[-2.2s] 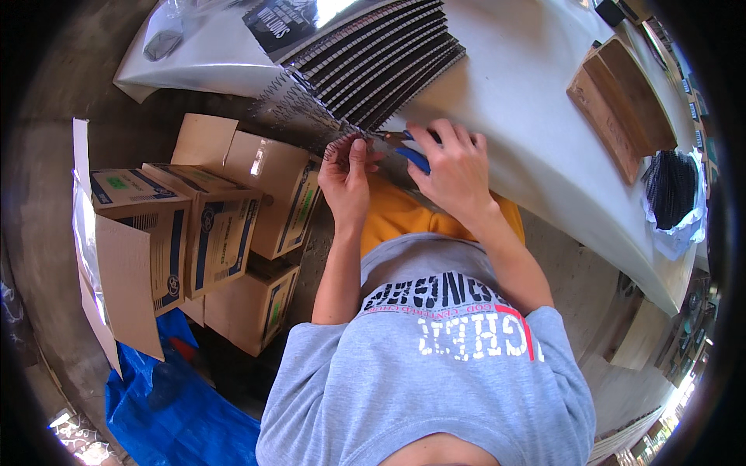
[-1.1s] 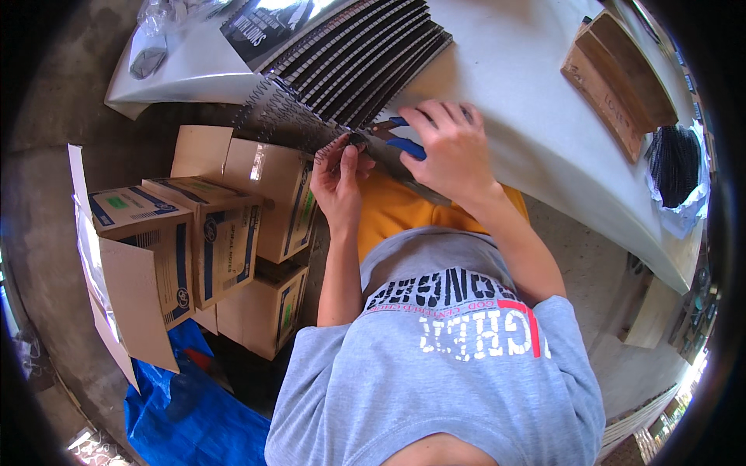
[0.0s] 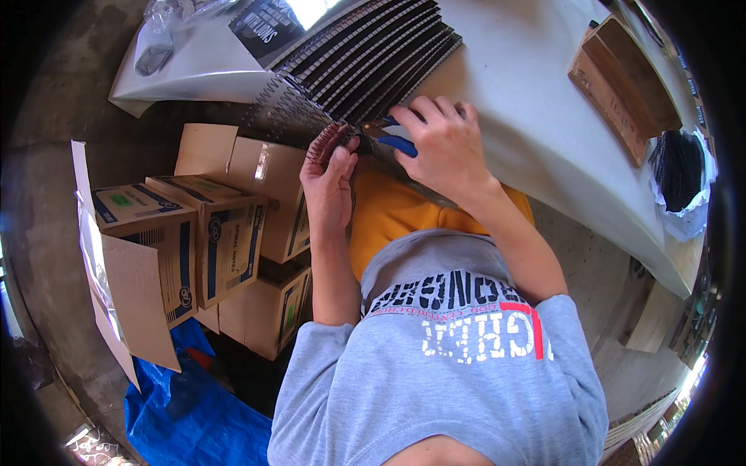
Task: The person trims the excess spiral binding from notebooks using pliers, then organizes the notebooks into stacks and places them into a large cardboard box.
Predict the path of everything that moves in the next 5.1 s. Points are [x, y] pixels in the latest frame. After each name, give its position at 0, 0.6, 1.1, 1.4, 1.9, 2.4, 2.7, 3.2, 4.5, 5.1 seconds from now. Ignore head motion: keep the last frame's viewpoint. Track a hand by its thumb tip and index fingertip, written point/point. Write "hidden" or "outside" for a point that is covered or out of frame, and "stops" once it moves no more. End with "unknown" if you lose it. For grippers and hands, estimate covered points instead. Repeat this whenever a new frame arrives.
blue-handled cutting pliers: [387, 133] [396, 131] [379, 130] [375, 131] [379, 129] [375, 118] [380, 118] [373, 119] [362, 107] [365, 111]
bunch of black spiral binding offcuts: [328, 142] [324, 146] [319, 141] [318, 140] [319, 141] [316, 134] [317, 135] [319, 132] [304, 146] [307, 144]
left hand: [338, 147]/[336, 127] [342, 143]/[337, 133] [328, 140]/[327, 128] [325, 138]/[327, 128] [328, 134]/[329, 127] [328, 128]/[320, 117] [328, 130]/[320, 117] [327, 125]/[320, 115] [306, 127]/[296, 109] [306, 125]/[306, 117]
right hand: [401, 146]/[400, 116] [406, 140]/[400, 105] [392, 142]/[390, 111] [389, 145]/[387, 117] [395, 141]/[389, 114] [388, 127]/[386, 95] [389, 129]/[392, 101] [385, 130]/[383, 106] [373, 116]/[370, 83] [380, 120]/[371, 94]

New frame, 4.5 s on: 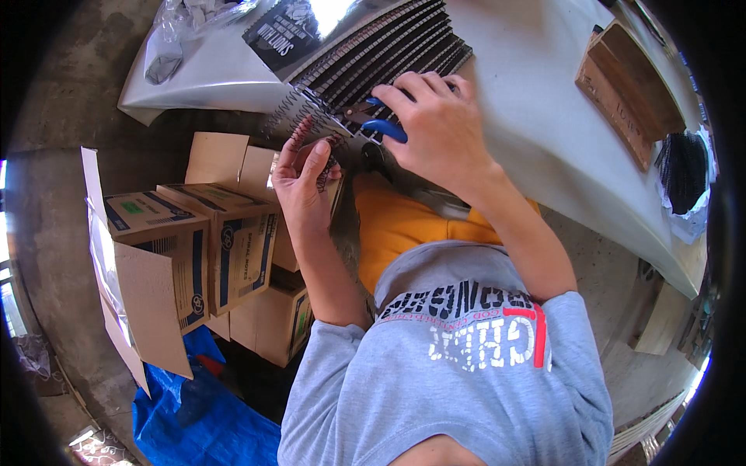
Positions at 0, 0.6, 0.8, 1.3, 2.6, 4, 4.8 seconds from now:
blue-handled cutting pliers: [375, 119] [378, 123] [412, 95] [491, 96] [380, 109] [377, 104] [359, 99]
bunch of black spiral binding offcuts: [319, 157] [322, 155] [302, 164] hidden hidden hidden hidden
left hand: [320, 138]/[310, 121] [321, 137]/[319, 128] [295, 154]/[296, 146] outside [324, 121]/[269, 110] [310, 114]/[308, 107] [303, 120]/[294, 107]
right hand: [387, 127]/[383, 95] [393, 131]/[384, 105] [423, 113]/[415, 78] [491, 104]/[495, 71] [394, 128]/[385, 85] [391, 120]/[384, 87] [377, 108]/[367, 80]

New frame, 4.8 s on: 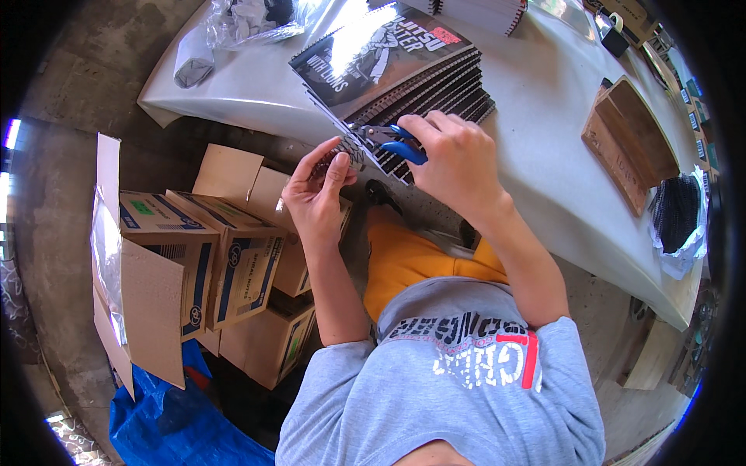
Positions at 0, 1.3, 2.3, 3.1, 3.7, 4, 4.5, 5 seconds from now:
blue-handled cutting pliers: [395, 142] [432, 173] [399, 163] [402, 174] [408, 172] [414, 175] [408, 178] [410, 183]
left hand: [343, 155]/[334, 140] [347, 125]/[358, 100] [351, 122]/[359, 105] unknown
right hand: [409, 153]/[405, 126] [431, 195]/[426, 164] [399, 176]/[389, 152] [408, 167]/[394, 167] [406, 183]/[405, 150] [408, 186]/[407, 153] [403, 191]/[401, 163] [410, 193]/[411, 163]

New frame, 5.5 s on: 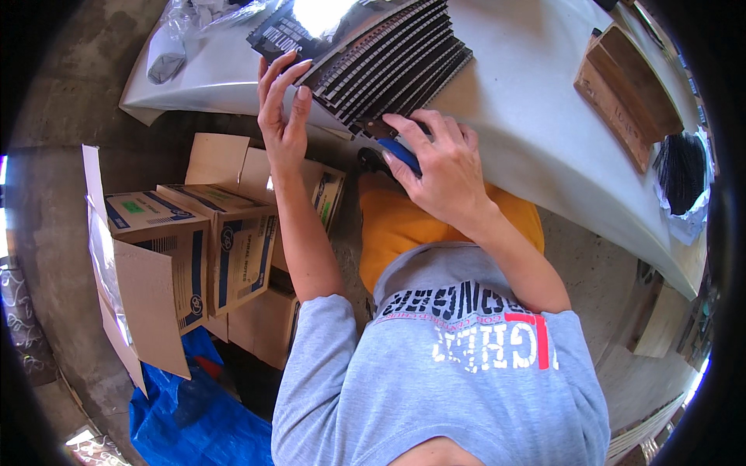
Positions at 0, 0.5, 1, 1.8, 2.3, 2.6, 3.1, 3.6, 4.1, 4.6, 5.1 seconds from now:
blue-handled cutting pliers: [395, 143] [390, 165] [400, 155] [409, 163] [403, 156] [420, 164] [421, 166] [423, 159] [426, 157] [587, 139] [600, 134]
right hand: [393, 154]/[392, 121] [389, 154]/[380, 151] [400, 169]/[393, 135] [407, 172]/[405, 141] [406, 171]/[394, 165] [418, 175]/[413, 144] [416, 165]/[405, 161] [425, 173]/[420, 144] [426, 161]/[415, 161] [578, 146]/[588, 127] [485, 84]/[462, 89]

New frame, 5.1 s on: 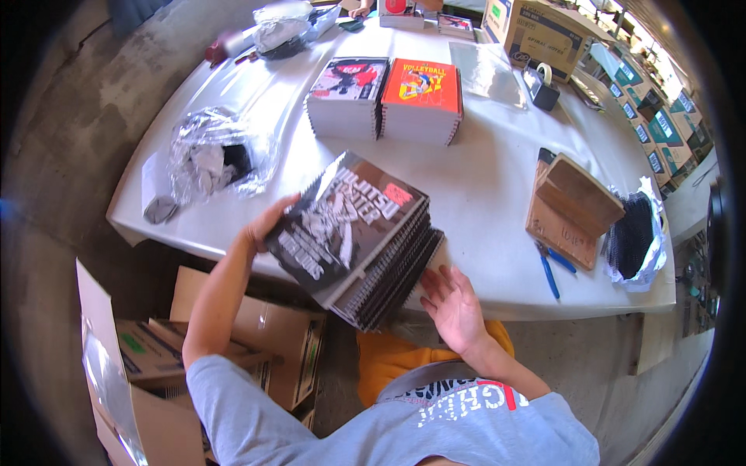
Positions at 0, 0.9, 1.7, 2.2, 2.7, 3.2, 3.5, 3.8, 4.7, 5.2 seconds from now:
stack of black Jiujitsu spiral notebooks: [353, 236] [368, 229] [390, 201] [395, 270] [400, 270] [395, 246] [442, 180] [549, 40] [507, 99] [504, 106]
left hand: [296, 195]/[317, 216] [319, 218]/[358, 226] [335, 246]/[353, 202] [328, 287]/[339, 188] [351, 296]/[357, 216] [344, 286]/[353, 230] [385, 262]/[379, 193] [511, 74]/[451, 9] [484, 102]/[488, 109] [492, 112]/[459, 110]
right hand: [458, 269]/[437, 262] [407, 219]/[417, 218] [414, 273]/[478, 169] [440, 315]/[477, 239] [439, 314]/[466, 224] [429, 299]/[469, 208] [477, 248]/[503, 160] [571, 87]/[557, 61] [521, 108]/[505, 114] [526, 110]/[506, 119]

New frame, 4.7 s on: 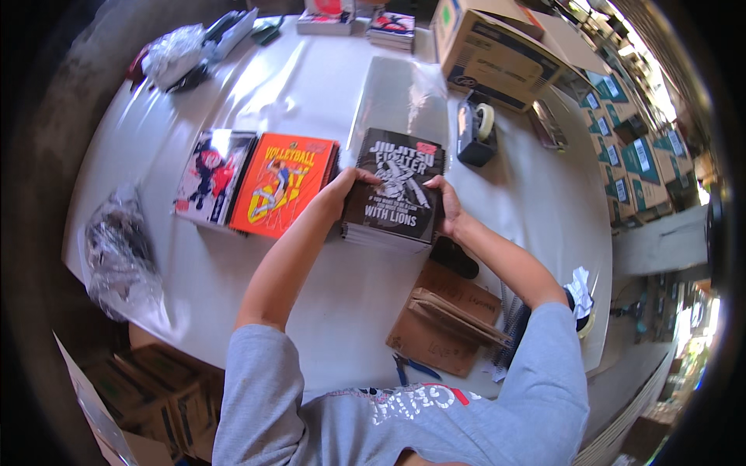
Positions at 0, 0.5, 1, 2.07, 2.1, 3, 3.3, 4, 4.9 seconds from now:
stack of black Jiujitsu spiral notebooks: [396, 189] [385, 201] [362, 197] [205, 400] [205, 400] hidden hidden hidden hidden
clear plastic sheets: [103, 425] [103, 425] [103, 425] [106, 453] [108, 449] outside outside outside hidden
left hand: [374, 177]/[379, 184] [380, 194]/[348, 176] [393, 217]/[393, 167] [111, 441]/[100, 444] [112, 443]/[102, 448] unknown
right hand: [426, 181]/[404, 187] [427, 192]/[401, 197] [416, 192]/[400, 192] [183, 356]/[164, 345] [177, 358]/[158, 347] [112, 356]/[104, 360] [95, 371]/[90, 367] [104, 436]/[101, 432] [121, 413]/[142, 415]

